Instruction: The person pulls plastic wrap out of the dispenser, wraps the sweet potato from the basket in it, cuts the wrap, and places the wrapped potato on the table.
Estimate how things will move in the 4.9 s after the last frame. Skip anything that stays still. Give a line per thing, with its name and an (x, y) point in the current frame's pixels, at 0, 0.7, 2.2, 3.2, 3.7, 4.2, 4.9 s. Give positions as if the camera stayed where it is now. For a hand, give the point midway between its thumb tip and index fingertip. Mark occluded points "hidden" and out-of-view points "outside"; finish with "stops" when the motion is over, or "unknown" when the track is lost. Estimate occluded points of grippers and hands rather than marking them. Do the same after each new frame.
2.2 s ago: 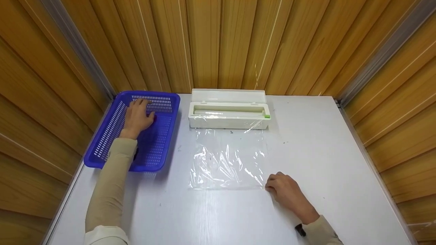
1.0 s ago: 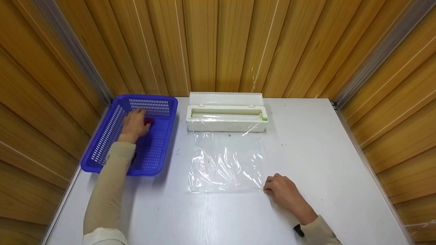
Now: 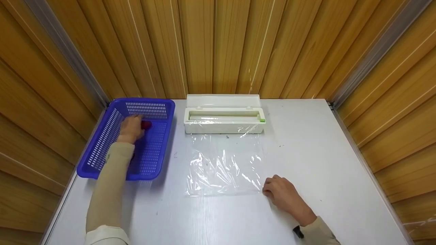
red sweet potato: (144, 125) (143, 125) (139, 124) (137, 118) (138, 117) (141, 118) (146, 117)
left hand: (146, 127) (144, 130) (139, 130) (139, 123) (139, 121) (142, 121) (149, 120)

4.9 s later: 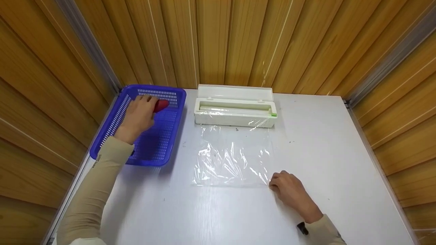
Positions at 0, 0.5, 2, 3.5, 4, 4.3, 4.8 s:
red sweet potato: (158, 105) (165, 104) (190, 109) (208, 114) (212, 114) (214, 116) (217, 118)
left hand: (160, 108) (167, 107) (191, 111) (208, 115) (212, 116) (214, 118) (217, 120)

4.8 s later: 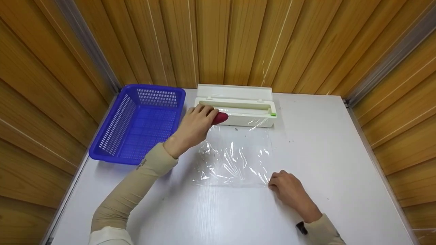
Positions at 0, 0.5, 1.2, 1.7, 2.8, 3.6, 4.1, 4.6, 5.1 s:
red sweet potato: (217, 118) (221, 119) (225, 123) (226, 125) (232, 133) (235, 136) (236, 138) (237, 140) (237, 142)
left hand: (216, 120) (220, 122) (225, 125) (227, 127) (234, 135) (237, 139) (238, 140) stops

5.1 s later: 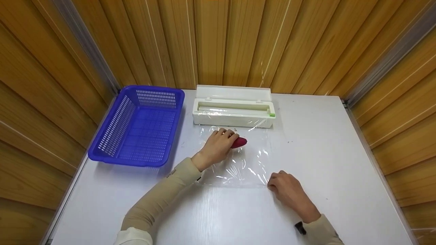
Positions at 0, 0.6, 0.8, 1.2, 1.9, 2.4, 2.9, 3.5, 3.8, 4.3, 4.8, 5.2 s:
red sweet potato: (236, 142) (236, 144) (236, 144) (236, 145) (237, 150) (237, 151) (237, 151) (237, 151) (237, 151) (232, 150) stops
left hand: (238, 144) (239, 146) (240, 147) (239, 148) (239, 152) (239, 153) (241, 152) (241, 152) (238, 152) (232, 152) (227, 155) (222, 160)

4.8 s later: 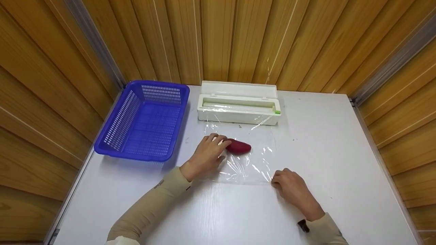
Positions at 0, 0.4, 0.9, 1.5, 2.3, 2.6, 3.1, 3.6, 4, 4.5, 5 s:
left hand: (231, 151) (225, 157) (220, 162) (212, 172) (204, 179) (203, 180) (204, 177) (204, 173) stops

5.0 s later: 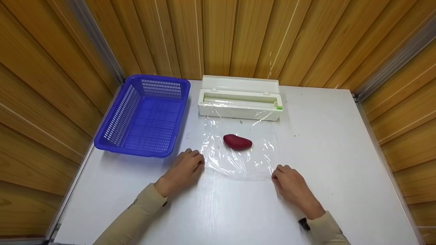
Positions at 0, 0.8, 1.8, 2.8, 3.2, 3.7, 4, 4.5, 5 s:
clear plastic wrap sheet: (238, 151) (239, 149) (240, 140) (240, 134) stops
left hand: (206, 166) (206, 163) (206, 150) (206, 138) (206, 133) (207, 128) (208, 125) stops
right hand: (278, 182) (280, 175) (284, 163) (285, 151) (285, 146) (284, 142) (284, 140) (283, 139) (280, 139)

